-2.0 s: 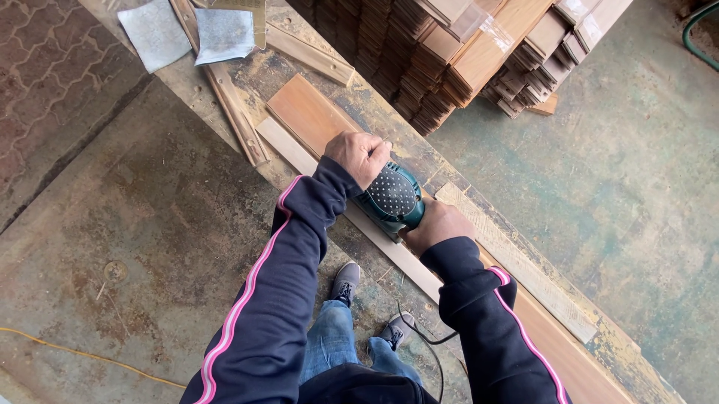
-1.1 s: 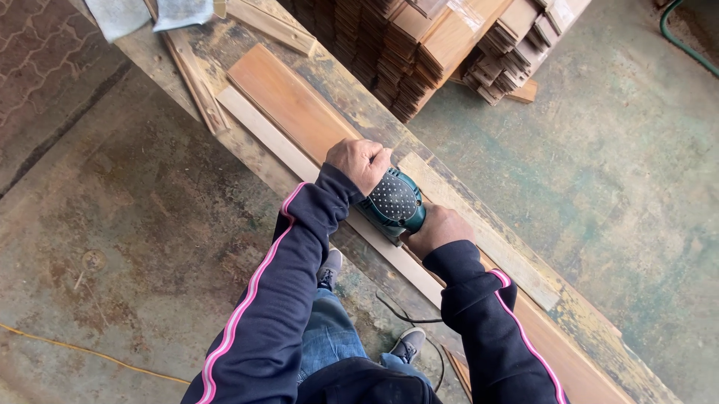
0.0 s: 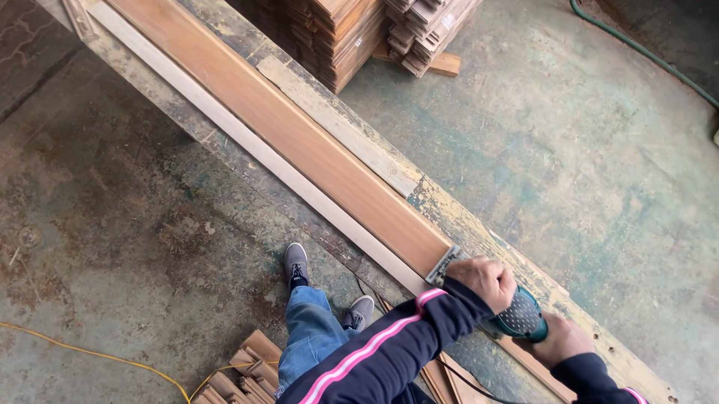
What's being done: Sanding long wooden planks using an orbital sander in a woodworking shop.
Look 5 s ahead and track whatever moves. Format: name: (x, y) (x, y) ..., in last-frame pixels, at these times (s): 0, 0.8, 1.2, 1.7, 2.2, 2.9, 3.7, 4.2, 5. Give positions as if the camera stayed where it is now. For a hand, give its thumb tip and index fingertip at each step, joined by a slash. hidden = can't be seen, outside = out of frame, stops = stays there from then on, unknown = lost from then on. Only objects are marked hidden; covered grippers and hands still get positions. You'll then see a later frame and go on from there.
teal orbital sander: (515, 311) (497, 284) (441, 227) (381, 179) (442, 229) (495, 278) (521, 316) (526, 321) (374, 190)
left hand: (506, 267)/(496, 279) (486, 239)/(476, 250) (429, 182)/(418, 198) (370, 133)/(367, 147) (433, 182)/(421, 198) (489, 232)/(477, 243) (523, 268)/(511, 280) (533, 285)/(517, 296) (373, 124)/(364, 140)
right hand: (515, 339)/(534, 331) (499, 311)/(517, 302) (448, 256)/(461, 243) (395, 208)/(405, 195) (448, 257)/(462, 244) (494, 306)/(509, 293) (516, 343)/(531, 331) unknown

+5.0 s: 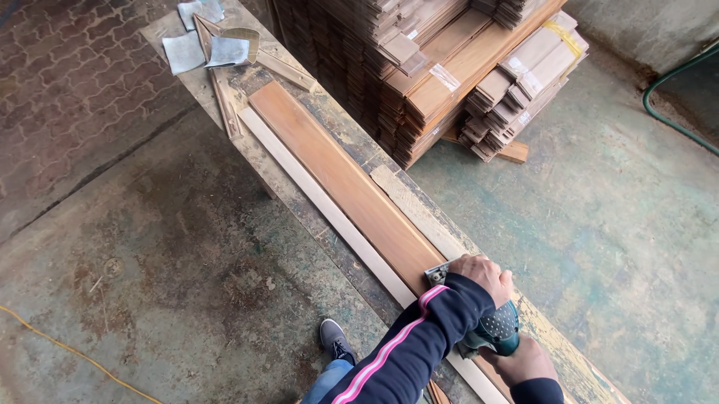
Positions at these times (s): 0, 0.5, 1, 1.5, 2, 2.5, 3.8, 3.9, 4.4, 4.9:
teal orbital sander: (494, 323) (443, 262) (413, 224) (373, 175) (325, 125) (287, 78) (283, 83) (276, 73) (256, 56) (266, 65)
left hand: (508, 272)/(492, 278) (451, 208)/(443, 218) (419, 169)/(413, 181) (381, 118)/(378, 132) (349, 93)/(345, 106) (312, 54)/(308, 64) (308, 62)/(301, 67) (300, 52)/(294, 58) (276, 29)/(272, 40) (286, 38)/(279, 46)
right hand: (482, 350)/(500, 348) (432, 289)/(450, 302) (403, 252)/(418, 262) (364, 202)/(385, 208) (307, 142)/(325, 154) (268, 91)/(283, 104) (264, 96)/(278, 108) (260, 92)/(275, 102) (242, 84)/(254, 88) (253, 88)/(268, 95)

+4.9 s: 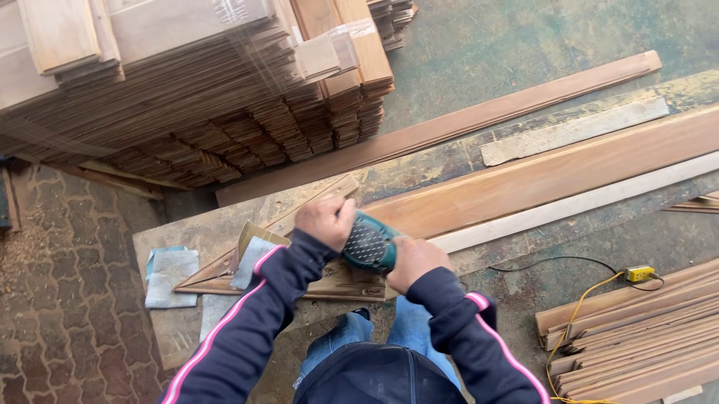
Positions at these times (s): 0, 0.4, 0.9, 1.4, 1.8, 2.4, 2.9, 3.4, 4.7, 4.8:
teal orbital sander: (366, 242) (382, 223) (549, 165) (666, 149) (661, 152) (579, 158) (572, 145) (711, 116) (699, 119) (705, 116)
left hand: (351, 201)/(345, 215) (366, 181)/(361, 193) (553, 120)/(536, 134) (685, 103)/(657, 115) (678, 105)/(652, 118) (579, 119)/(563, 131) (566, 106)/(553, 119) (718, 73)/(699, 86) (686, 87)/(673, 96) (687, 84)/(673, 92)
right hand: (390, 271)/(400, 254) (414, 255)/(416, 245) (572, 197)/(571, 191) (669, 177)/(673, 171) (668, 181)/(671, 176) (600, 189)/(596, 180) (598, 177)/(593, 172) outside outside outside

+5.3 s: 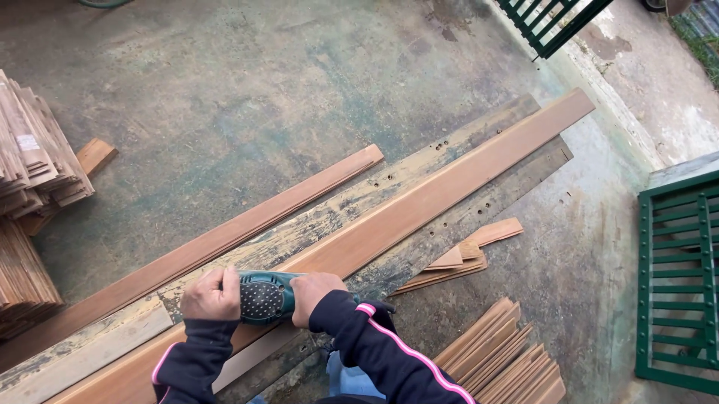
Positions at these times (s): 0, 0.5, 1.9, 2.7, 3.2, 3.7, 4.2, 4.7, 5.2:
teal orbital sander: (263, 299) (366, 231) (461, 203) (327, 271) (336, 272) (420, 236) (388, 275) (277, 344) (188, 390)
left hand: (230, 267)/(228, 284) (340, 205)/(338, 218) (447, 195)/(439, 203) (286, 279)/(293, 288) (294, 279)/(304, 291) (406, 242)/(400, 251) (360, 284)/(362, 293) (281, 347)/(209, 363) (205, 400)/outside
right hand: (301, 308)/(301, 298) (382, 247)/(384, 233) (479, 207)/(470, 192) (356, 267)/(344, 251) (365, 270)/(352, 255) (437, 233)/(420, 220) (407, 269)/(397, 253) (313, 335)/(306, 309) (239, 377)/(237, 346)

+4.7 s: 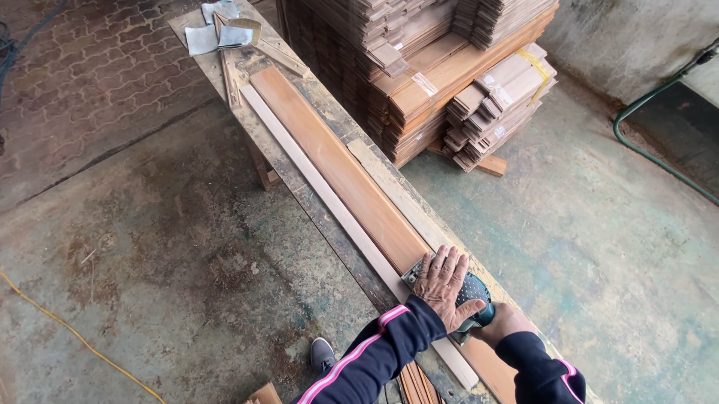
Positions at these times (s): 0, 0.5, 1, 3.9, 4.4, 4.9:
teal orbital sander: (467, 301) (427, 247) (402, 201) (541, 385) outside outside
curled brown sandpaper with pale blue pad: (239, 34) (239, 34) (239, 34) hidden hidden (373, 327)
left hand: (480, 303)/(461, 254) (433, 258)/(422, 203) (403, 207)/(394, 158) unknown
right hand: (472, 332)/(487, 323) (431, 278)/(447, 272) (407, 234)/(421, 228) (500, 387)/outside outside outside

